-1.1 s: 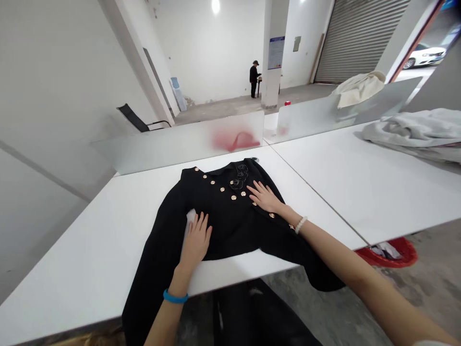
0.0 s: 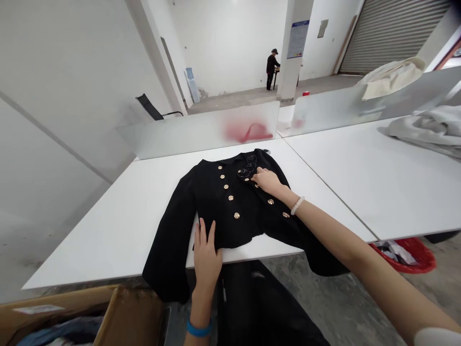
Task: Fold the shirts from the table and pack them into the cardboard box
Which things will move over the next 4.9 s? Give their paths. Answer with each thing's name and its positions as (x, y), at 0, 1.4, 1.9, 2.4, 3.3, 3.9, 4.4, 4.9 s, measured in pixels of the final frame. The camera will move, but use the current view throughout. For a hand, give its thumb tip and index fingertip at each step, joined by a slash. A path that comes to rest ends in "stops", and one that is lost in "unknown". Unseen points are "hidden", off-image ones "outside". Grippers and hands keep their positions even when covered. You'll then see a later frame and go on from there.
black shirt with gold buttons: (232, 200) (235, 214) (236, 214) (237, 216) (238, 217) (237, 216) (239, 217) (234, 219)
left hand: (214, 247)/(216, 223) (187, 283)/(194, 257) (203, 273)/(216, 246) (216, 271)/(222, 261) (245, 273)/(242, 245) (206, 259)/(205, 247) (177, 266)/(172, 256) (147, 229)/(143, 221)
right hand: (252, 178)/(254, 182) (305, 230)/(298, 217) (312, 232)/(295, 211) (282, 257)/(264, 248) (270, 246)/(257, 233) (323, 235)/(328, 236) (333, 181)/(327, 174) (242, 252)/(233, 231)

